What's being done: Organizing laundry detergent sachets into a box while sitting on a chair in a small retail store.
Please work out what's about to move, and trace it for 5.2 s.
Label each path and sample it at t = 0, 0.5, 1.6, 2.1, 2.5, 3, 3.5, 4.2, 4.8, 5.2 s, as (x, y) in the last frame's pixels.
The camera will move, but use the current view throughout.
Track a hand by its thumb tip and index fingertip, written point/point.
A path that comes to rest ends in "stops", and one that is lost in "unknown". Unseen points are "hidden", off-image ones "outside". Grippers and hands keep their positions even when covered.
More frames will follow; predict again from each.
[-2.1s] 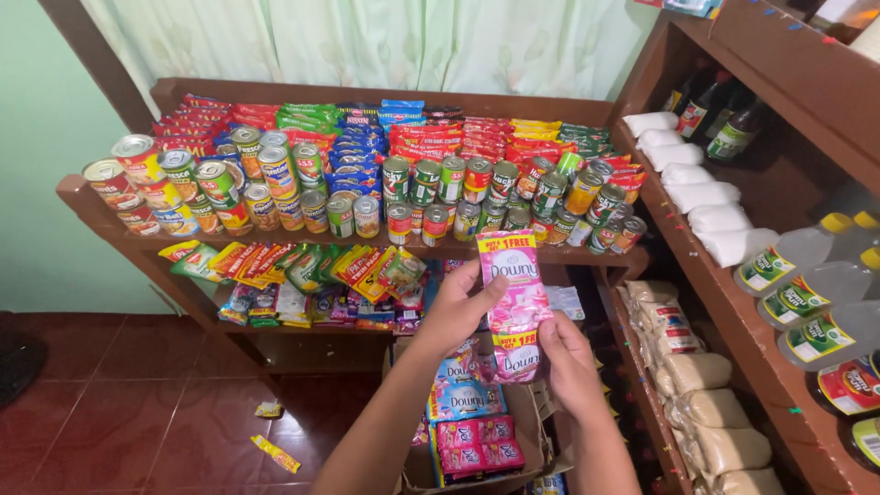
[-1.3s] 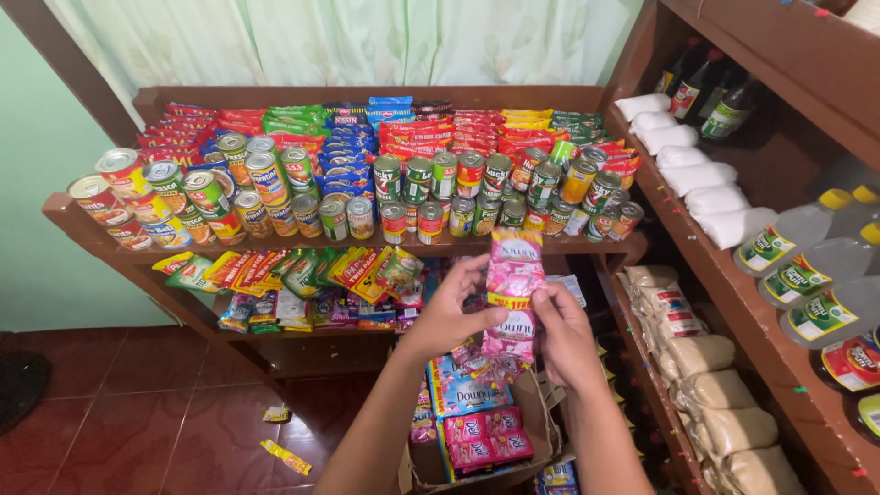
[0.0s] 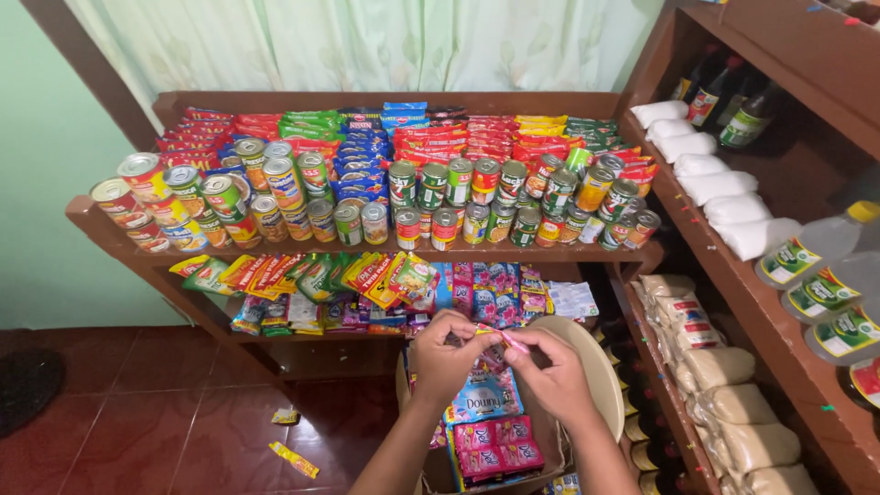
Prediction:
pink Downy sachet strip: (495, 346) (496, 359) (500, 335) (494, 334) (495, 336) (485, 323) (493, 346) (496, 357) (491, 347) (498, 361)
left hand: (495, 335)/(476, 334) (491, 344)/(488, 332) (498, 385)/(502, 358) (482, 356)/(486, 343) (480, 351)/(482, 345) (446, 293)/(453, 283) (452, 300)/(481, 293) (499, 337)/(501, 314) (483, 332)/(478, 308) (488, 333)/(492, 321)
right hand: (512, 350)/(508, 335) (516, 342)/(509, 336) (528, 284)/(523, 290) (536, 265)/(529, 273) (547, 259)/(540, 267) (547, 353)/(530, 351) (557, 377)/(544, 377) (515, 322)/(508, 308) (509, 328)/(504, 320) (512, 338)/(514, 312)

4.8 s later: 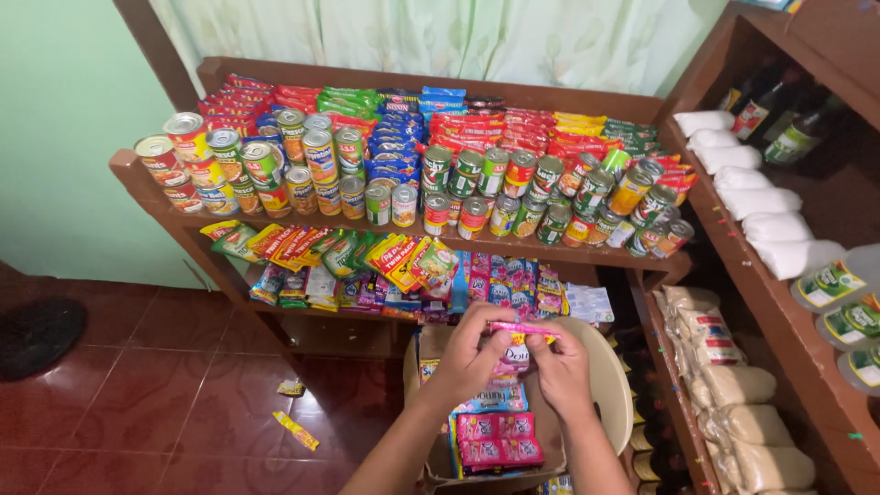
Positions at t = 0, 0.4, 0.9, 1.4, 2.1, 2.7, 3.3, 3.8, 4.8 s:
pink Downy sachet strip: (513, 353) (519, 369) (528, 368) (519, 365) (526, 370) (533, 323) (543, 309) (539, 340) (483, 377)
left hand: (508, 338)/(505, 311) (514, 340)/(519, 327) (514, 341)/(516, 327) (514, 329)/(516, 322) (524, 333)/(525, 325) (533, 346)/(530, 317) (480, 327)/(475, 326) (441, 334)/(485, 344) (485, 403)/(476, 384)
right hand: (532, 335)/(527, 326) (535, 346)/(540, 319) (548, 350)/(552, 322) (544, 337)/(545, 317) (551, 336)/(549, 328) (565, 284)/(561, 270) (549, 308)/(547, 290) (559, 331)/(548, 313) (491, 371)/(488, 359)

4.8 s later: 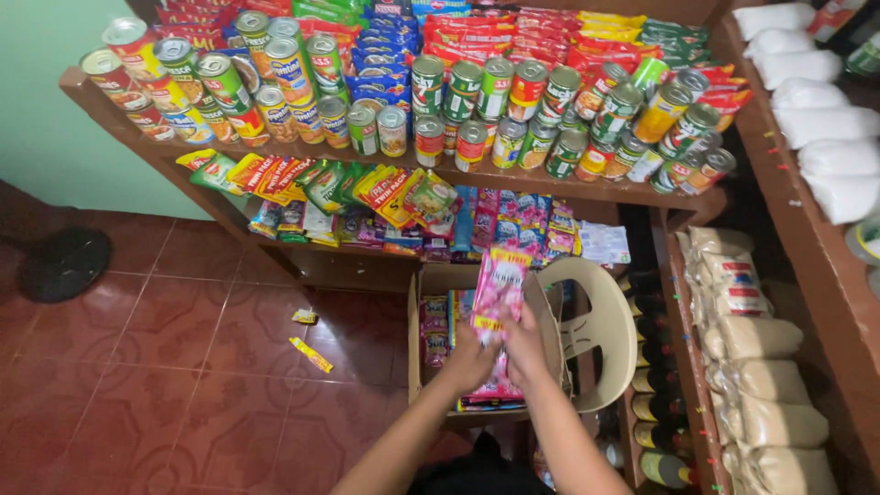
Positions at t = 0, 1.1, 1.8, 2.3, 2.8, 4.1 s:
pink Downy sachet strip: (496, 309) (428, 305) (443, 293) stops
blue Downy sachet strip: hidden hidden hidden hidden (535, 255) (557, 270)
left hand: (497, 337)/(488, 318) (459, 345)/(455, 353) (454, 361)/(462, 365) (496, 291)/(495, 287) (537, 258)/(530, 246) (563, 279)/(567, 268)
right hand: (504, 306)/(502, 293) (441, 324)/(440, 310) (441, 349)/(438, 347) (518, 276)/(520, 272) (549, 240)/(557, 242) unknown

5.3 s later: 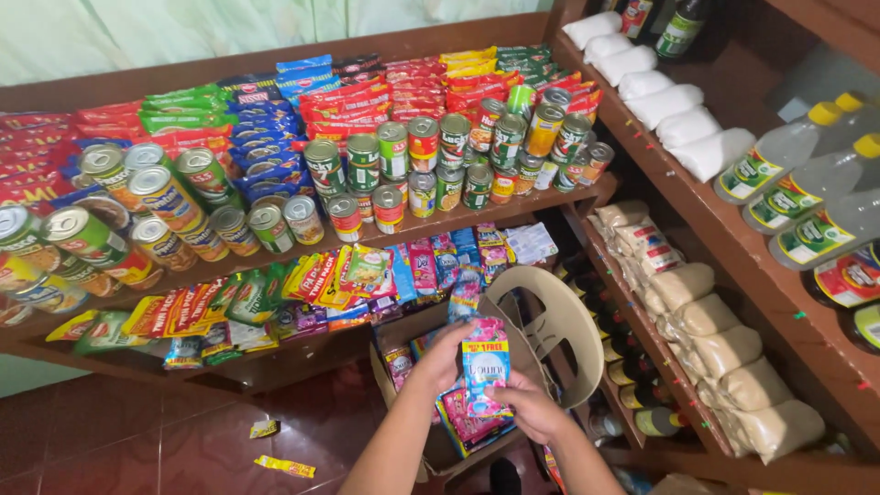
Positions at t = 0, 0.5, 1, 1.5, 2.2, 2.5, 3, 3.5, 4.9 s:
blue Downy sachet strip: (483, 360) (486, 353) (471, 349) (467, 355) (476, 375) (485, 360) (476, 379) (489, 383) (498, 353)
left hand: (470, 318)/(488, 321) (492, 347)/(499, 334) (463, 379)/(472, 357) (461, 339)/(468, 331) (452, 343)/(462, 356) (480, 373)/(479, 367) (466, 348)/(469, 349) (482, 378)/(475, 360) (476, 369)/(474, 369)
right hand: (487, 390)/(476, 372) (519, 356)/(481, 351) (500, 322)/(483, 319) (482, 377)/(471, 370) (495, 358)/(492, 355) (511, 333)/(503, 335) (493, 385)/(489, 377) (505, 363)/(502, 360) (547, 322)/(545, 322)

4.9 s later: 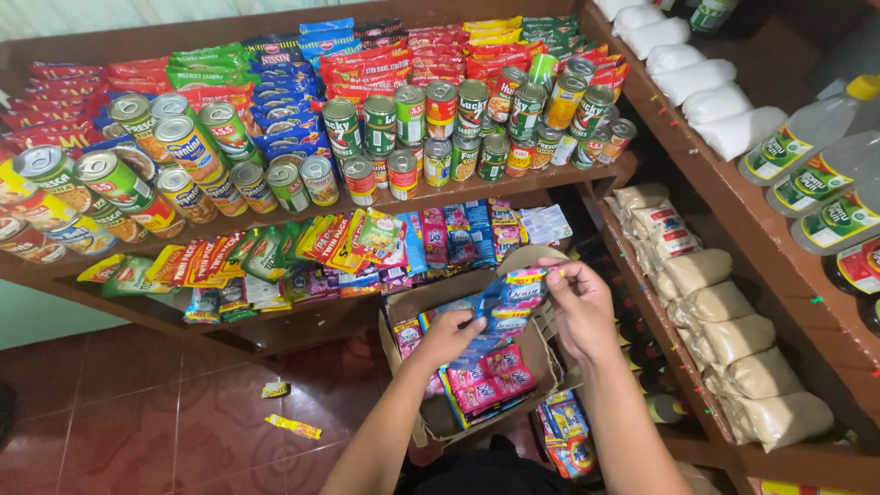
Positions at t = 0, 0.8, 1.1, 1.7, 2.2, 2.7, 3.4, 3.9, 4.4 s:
blue Downy sachet strip: (506, 308) (516, 300) (520, 310) (502, 319) (509, 314) (484, 332) (474, 343) stops
left hand: (484, 326)/(482, 327) (499, 342)/(501, 332) (494, 371)/(501, 347) (472, 335)/(471, 324) (497, 344)/(497, 327) (492, 321)/(487, 311) (484, 312)/(482, 309) (484, 317)/(477, 310) (485, 310)/(484, 305)
right hand: (554, 275)/(552, 276) (561, 252)/(553, 254) (566, 252)/(551, 249) (562, 288)/(555, 289) (532, 292)/(525, 283) (525, 303)/(520, 302) (512, 317)/(510, 319) (510, 318)/(505, 316) (516, 309)/(508, 308)

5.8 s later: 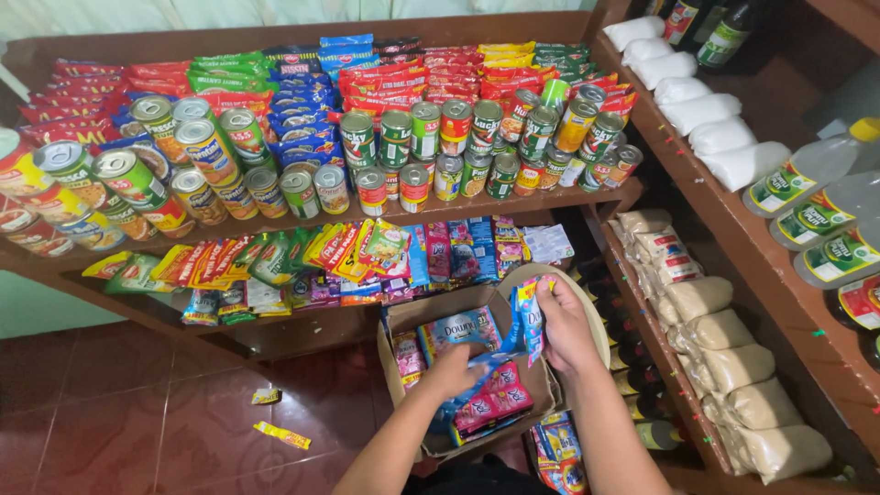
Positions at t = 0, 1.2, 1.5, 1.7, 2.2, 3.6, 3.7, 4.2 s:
blue Downy sachet strip: (514, 334) (504, 350) (510, 347) (510, 344) (512, 335) (492, 346) stops
left hand: (488, 373)/(489, 351) (492, 331)/(507, 307) (497, 347)/(506, 319) (514, 341)/(510, 319) (505, 316)/(506, 302) (466, 328)/(470, 319) (467, 326)/(474, 312) (464, 334)/(480, 317)
right hand: (543, 282)/(530, 285) (516, 323)/(512, 320) (528, 319)/(526, 316) (527, 317)/(527, 315) (515, 326)/(512, 302) (508, 334)/(499, 322) (507, 337)/(499, 322) (504, 342)/(501, 324)

